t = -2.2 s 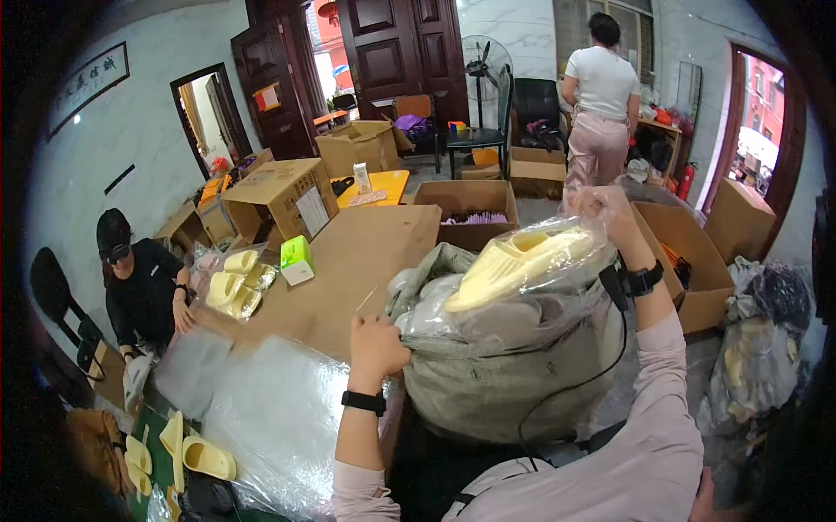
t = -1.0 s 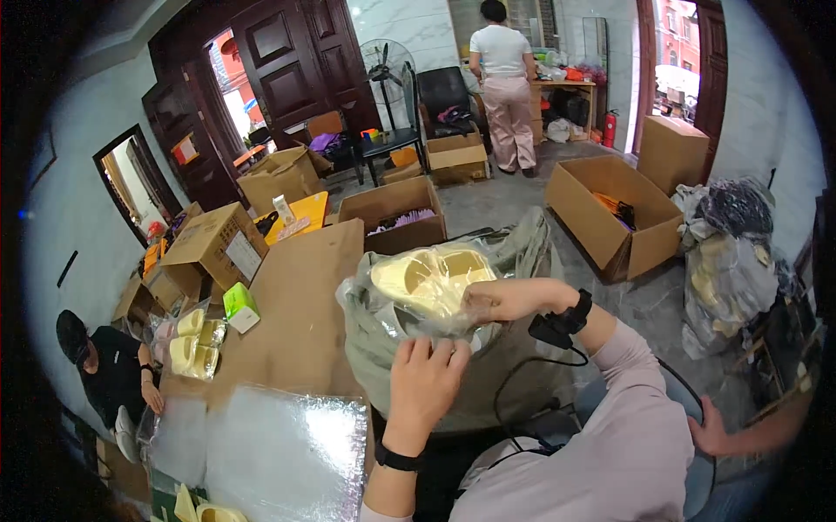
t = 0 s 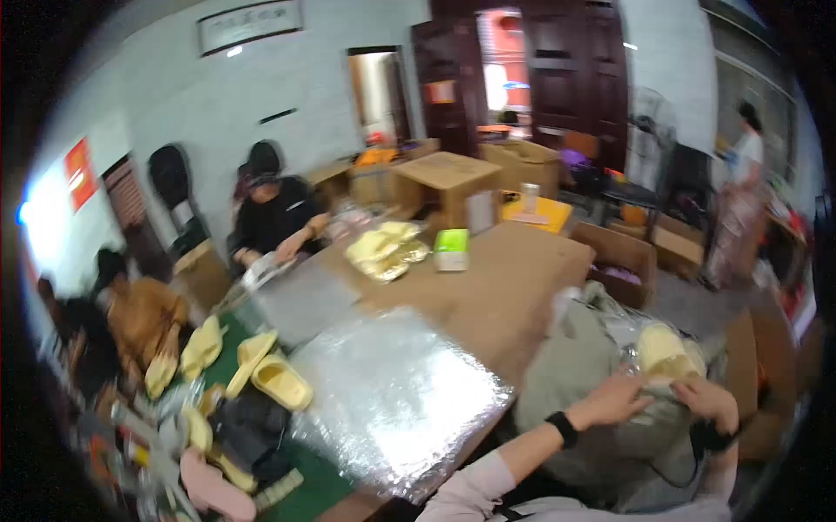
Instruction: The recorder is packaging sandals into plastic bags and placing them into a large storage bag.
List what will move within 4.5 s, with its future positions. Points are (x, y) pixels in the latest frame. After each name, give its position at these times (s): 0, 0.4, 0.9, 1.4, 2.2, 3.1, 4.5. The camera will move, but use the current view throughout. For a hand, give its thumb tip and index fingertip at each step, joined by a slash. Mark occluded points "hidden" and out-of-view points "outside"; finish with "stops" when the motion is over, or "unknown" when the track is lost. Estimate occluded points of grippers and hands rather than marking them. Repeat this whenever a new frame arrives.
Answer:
pair of black sandals: (248, 433) (248, 433) (248, 433) (248, 433) (252, 420) (227, 405) (399, 401)
large gray-green woven sack: (607, 398) (607, 404) (613, 382) stops
left hand: (647, 400)/(650, 381) (647, 409)/(648, 390) (583, 398)/(585, 374) (327, 409)/(300, 400) (260, 455)/(233, 451) (228, 430)/(225, 430) (519, 464)/(525, 452)
right hand: (673, 392)/(672, 393) (677, 389)/(678, 381) (573, 440)/(560, 430) (387, 427)/(376, 423) (379, 443)/(368, 440) outside/(307, 519) (304, 499)/(284, 482)

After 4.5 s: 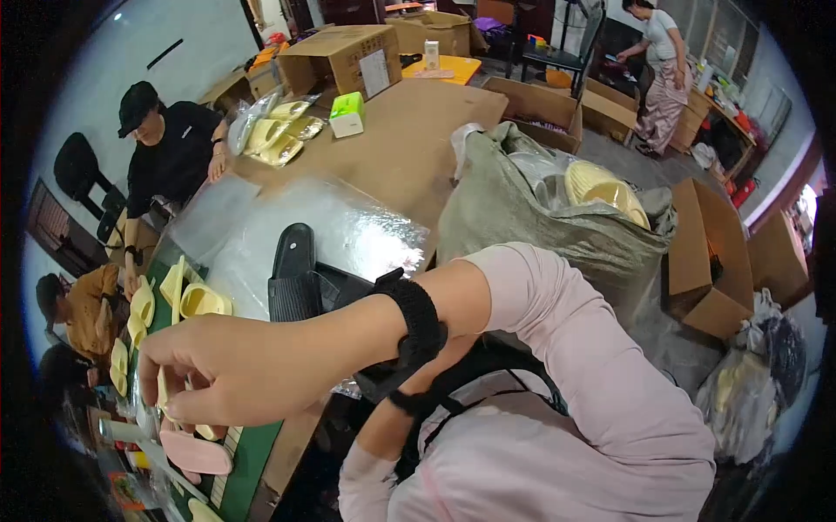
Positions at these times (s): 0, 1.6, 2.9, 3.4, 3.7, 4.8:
pair of black sandals: (311, 281) (307, 284) (332, 284) (347, 284) (344, 292) (333, 312)
left hand: (462, 329)/(465, 313) (421, 377)/(430, 362) (334, 339)/(317, 331) (318, 330)/(299, 315) (312, 344)/(294, 328) (271, 351)/(267, 344)
right hand: (181, 410)/(167, 396) (221, 367)/(216, 368) (361, 314)/(372, 301) (345, 305)/(365, 296) (334, 329)/(354, 316) (341, 309)/(329, 309)

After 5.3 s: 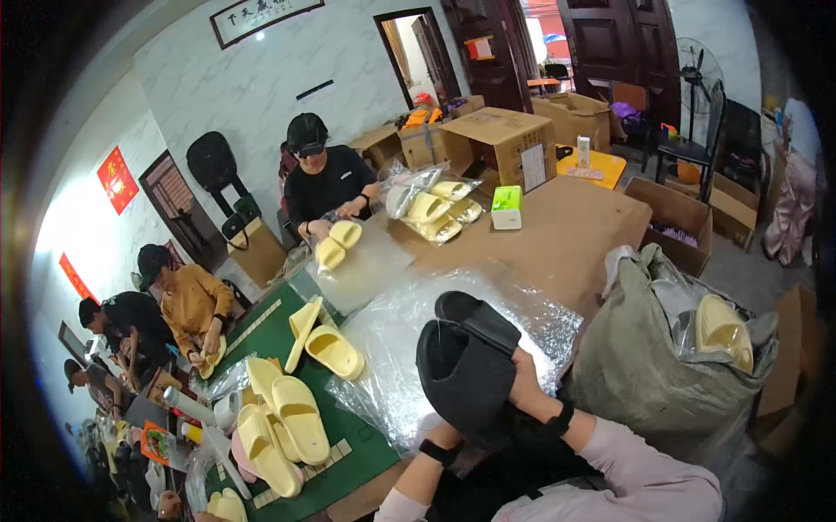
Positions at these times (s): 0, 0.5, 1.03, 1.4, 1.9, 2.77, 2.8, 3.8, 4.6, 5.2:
pair of black sandals: (470, 365) (478, 398) (475, 455) (470, 465) (479, 454) (491, 424) (493, 422) (434, 378) (425, 384) (498, 399)
clear plastic bag: (438, 346) (438, 346) (417, 367) (417, 367) (419, 364) (430, 358) (431, 356) (425, 388) (424, 387) (689, 416)
left hand: (449, 408)/(444, 390) (413, 421)/(404, 399) (417, 430)/(413, 420) (391, 416)/(390, 416) (429, 429)/(419, 425) (425, 422)/(420, 419) (428, 423)/(423, 419) (488, 442)/(486, 432) (491, 454)/(485, 455) (506, 447)/(497, 446)
right hand: (483, 364)/(485, 346) (491, 389)/(491, 368) (488, 442)/(463, 432) (483, 457)/(460, 447) (491, 447)/(467, 434) (503, 413)/(491, 409) (504, 411)/(493, 408) (450, 411)/(438, 376) (483, 406)/(487, 375) (483, 425)/(476, 385)

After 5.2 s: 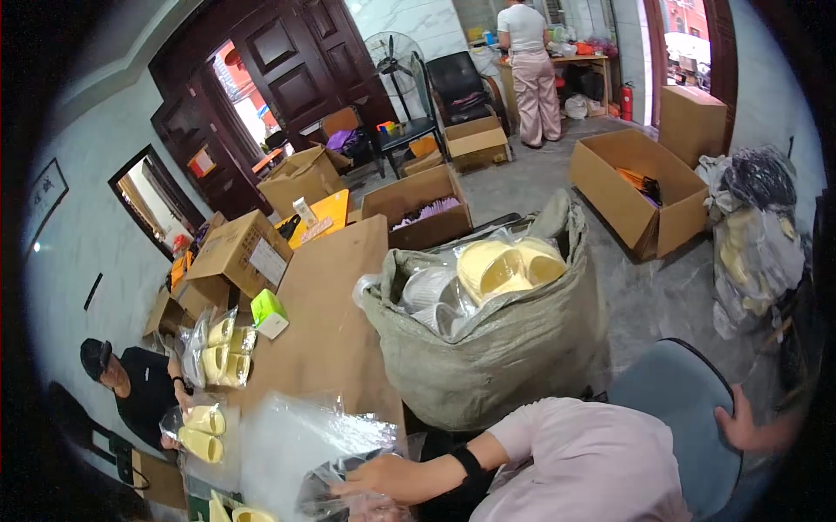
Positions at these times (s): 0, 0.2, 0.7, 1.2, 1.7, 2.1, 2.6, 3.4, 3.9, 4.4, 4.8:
pair of black sandals: (342, 488) (292, 456) (448, 235) (464, 256) (460, 276) (448, 297) (438, 286) (423, 288) (427, 291) (446, 302) (446, 302)
clear plastic bag: (350, 485) (312, 459) (463, 238) (472, 247) (465, 266) (451, 287) (440, 276) (433, 282) (441, 290) (452, 299) (452, 299)
large gray-green woven sack: (486, 333) (486, 333) (486, 333) (504, 348) (502, 346) (491, 351) (489, 352) (475, 352) (415, 390) stops
left hand: (386, 513)/(380, 517) (461, 519)/(465, 518) (477, 369)/(460, 340) (465, 373)/(459, 365) (459, 368)/(448, 362) (463, 369)/(460, 363) (471, 369)/(457, 360) (451, 344)/(462, 321) (475, 367)/(426, 334) (343, 455)/(330, 443) outside
right hand: (369, 505)/(328, 485) (398, 443)/(371, 431) (541, 200)/(526, 191) (511, 205)/(516, 209) (515, 193)/(524, 204) (457, 240)/(469, 242) (444, 240)/(451, 236) (448, 306)/(458, 311) (499, 297)/(459, 268) (399, 473)/(366, 454) (368, 478)/(346, 462)

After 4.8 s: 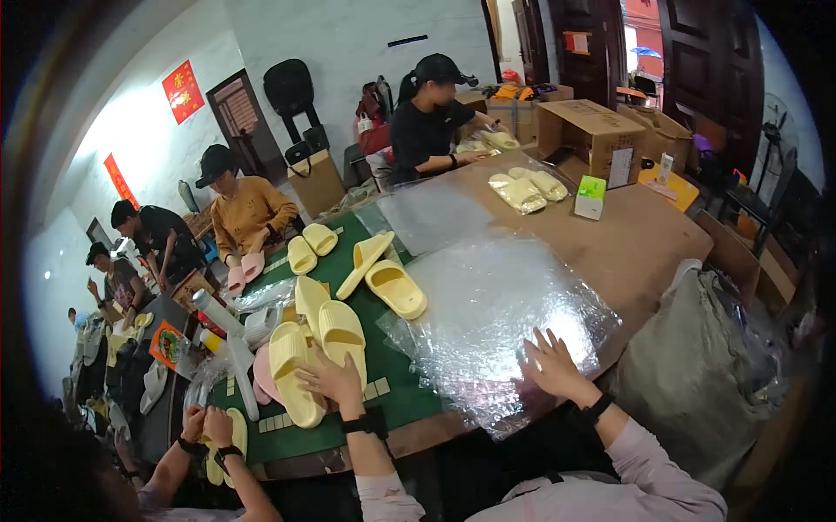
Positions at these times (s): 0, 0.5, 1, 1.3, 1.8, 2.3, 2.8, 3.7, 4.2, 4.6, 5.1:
pair of yellow sandals: (319, 359) (318, 360) (360, 345) (473, 337) (480, 360) (468, 360) (464, 352) (602, 293) (621, 309) (555, 411) (562, 386)
left hand: (344, 356)/(312, 345) (320, 354)/(312, 342) (351, 357)/(348, 348) (481, 322)/(472, 307) (503, 374)/(494, 360) (511, 405)/(503, 384) (532, 412)/(530, 398) (529, 388)/(522, 354) (494, 375)/(493, 361) (459, 350)/(455, 343) (455, 352)/(451, 340)
right hand: (526, 368)/(529, 342) (485, 401)/(483, 381) (490, 397)/(486, 375) (508, 394)/(500, 376) (530, 367)/(526, 360) (491, 364)/(484, 346) (493, 321)/(494, 314) (596, 307)/(577, 298) (589, 340)/(578, 325) (539, 427)/(514, 414) (540, 396)/(538, 392)

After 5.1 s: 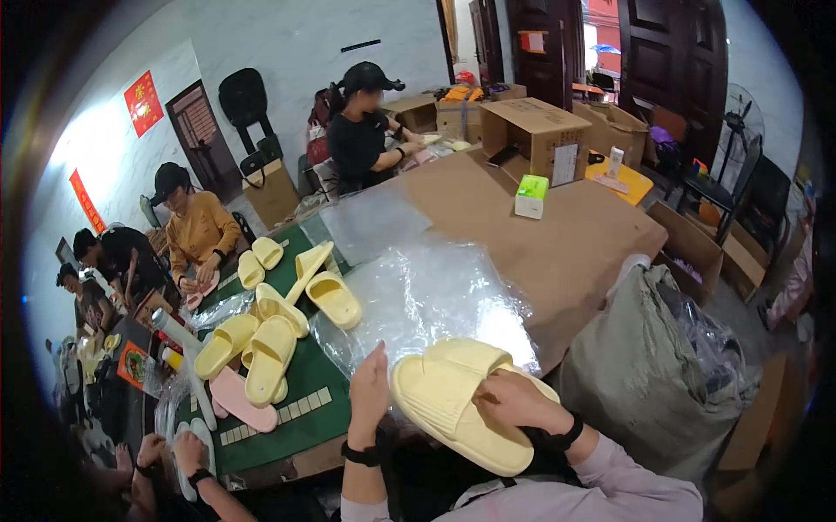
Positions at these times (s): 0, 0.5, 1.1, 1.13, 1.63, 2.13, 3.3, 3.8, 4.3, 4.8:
pair of yellow sandals: (468, 401) (441, 359) (408, 331) (413, 327) (455, 324) (525, 297) (671, 381) (651, 382) (653, 416) (653, 416)
clear plastic bag: (425, 320) (426, 346) (414, 320) (419, 319) (467, 318) (515, 300) (662, 391) (642, 394) (643, 427) (643, 427)
large gray-green woven sack: (653, 372) (653, 372) (653, 372) (653, 372) (653, 372) (653, 372) (653, 372) (730, 351) (699, 380) (671, 387)
left hand: (388, 360)/(386, 348) (447, 408)/(458, 377) (349, 323)/(365, 318) (350, 321)/(366, 316) (352, 258)/(372, 259) (421, 233)/(438, 237) (633, 368)/(626, 389) (613, 391)/(621, 381) (618, 375)/(623, 365) (565, 363)/(554, 358)
right hand: (478, 402)/(478, 397) (445, 386)/(442, 368) (450, 371)/(467, 325) (457, 377)/(477, 332) outside unknown

